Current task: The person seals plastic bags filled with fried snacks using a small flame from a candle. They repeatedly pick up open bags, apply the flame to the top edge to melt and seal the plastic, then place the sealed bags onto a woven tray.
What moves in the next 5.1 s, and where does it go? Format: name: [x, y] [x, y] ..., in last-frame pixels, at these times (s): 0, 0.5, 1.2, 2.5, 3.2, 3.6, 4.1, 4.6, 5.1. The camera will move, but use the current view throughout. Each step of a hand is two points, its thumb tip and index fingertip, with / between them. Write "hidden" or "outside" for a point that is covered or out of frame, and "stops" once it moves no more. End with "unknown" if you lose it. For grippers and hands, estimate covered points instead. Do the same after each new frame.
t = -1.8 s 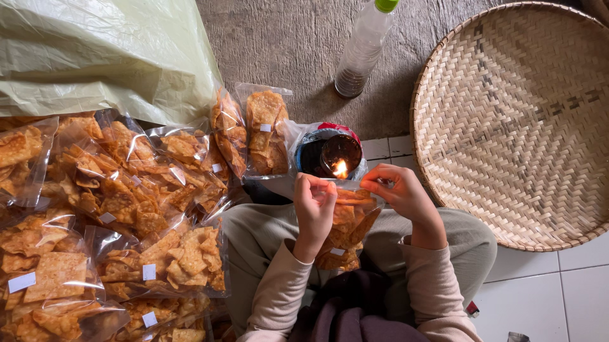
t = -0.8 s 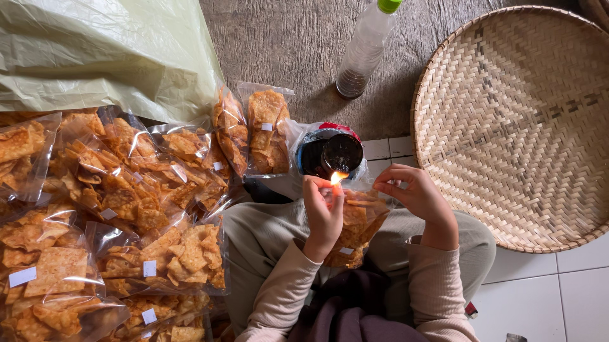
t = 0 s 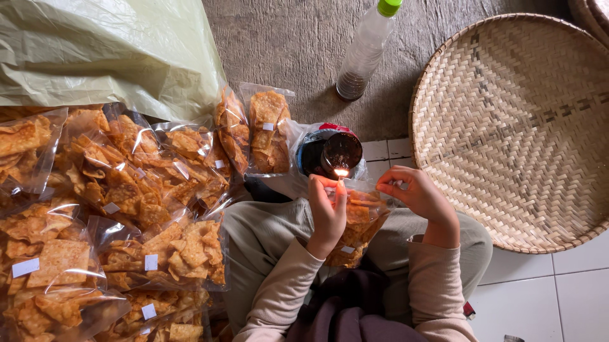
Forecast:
clear plastic bag of fried chips: [357, 226] [361, 250] [346, 249] [338, 228] [335, 229] [334, 229] [332, 229] [330, 228] [327, 228]
left hand: [343, 183]/[336, 186] [346, 209]/[341, 209] [347, 210]/[343, 200] [328, 177]/[320, 179] [324, 176]/[315, 179] [321, 177]/[312, 182] [315, 179]/[307, 185] [309, 181]/[301, 189] [305, 182]/[299, 191]
right hand: [379, 189]/[379, 184] [363, 227]/[347, 202] [363, 208]/[362, 203] [350, 179]/[351, 180] [349, 179]/[348, 181] [348, 180]/[348, 181] [352, 179]/[357, 182] stops

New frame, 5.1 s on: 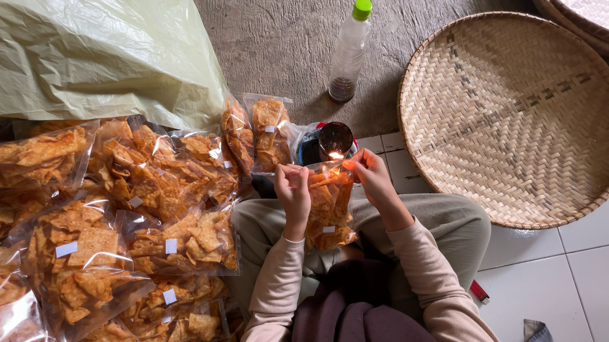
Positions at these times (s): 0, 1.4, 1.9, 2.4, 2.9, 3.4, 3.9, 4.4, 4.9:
clear plastic bag of fried chips: [326, 207] [322, 210] [322, 209] [320, 209] [319, 210] [336, 215] [343, 221] [350, 221] [357, 222]
left hand: [304, 167]/[299, 176] [295, 175]/[288, 184] [293, 176]/[286, 184] [290, 178]/[285, 187] [289, 181]/[283, 188] [310, 198]/[304, 206] [316, 206]/[310, 214] [323, 215]/[320, 223] [333, 220]/[327, 229]
right hand: [344, 158]/[349, 162] [341, 159]/[346, 166] [341, 160]/[346, 165] [340, 160]/[344, 166] [340, 161]/[342, 167] [369, 182]/[364, 168] [365, 201]/[370, 171] [359, 220]/[368, 180] [361, 227]/[368, 189]

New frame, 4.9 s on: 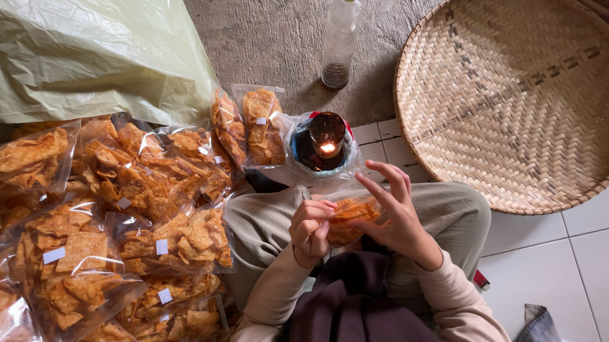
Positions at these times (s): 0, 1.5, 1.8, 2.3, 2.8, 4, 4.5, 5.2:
clear plastic bag of fried chips: [349, 218] [347, 217] [347, 216] [345, 215] [343, 215] outside hidden hidden
left hand: [324, 217]/[318, 226] [324, 217]/[319, 224] [320, 216]/[316, 223] [318, 216]/[315, 222] [315, 216]/[313, 221] outside [258, 252]/[235, 231] [204, 226]/[199, 223]
right hand: [354, 223]/[359, 184] [360, 209]/[360, 197] [363, 212]/[379, 168] [369, 196]/[370, 185] [378, 189]/[380, 184] [465, 204]/[467, 198] [475, 274]/[488, 254] [487, 307]/[505, 295]

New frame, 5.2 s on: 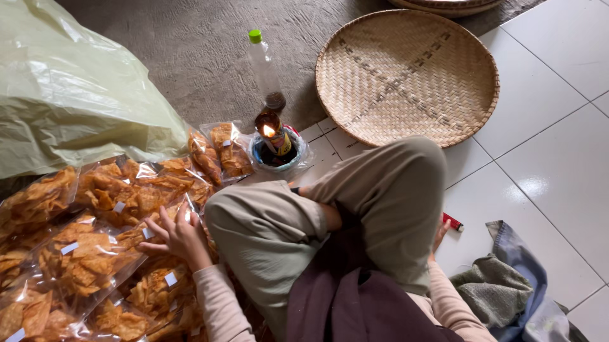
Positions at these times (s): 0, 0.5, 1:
left hand: [188, 199]/[184, 197] [184, 210]/[182, 203] [289, 263]/[292, 252]
right hand: [418, 203]/[422, 186] [465, 201]/[476, 187] [366, 136]/[371, 112]

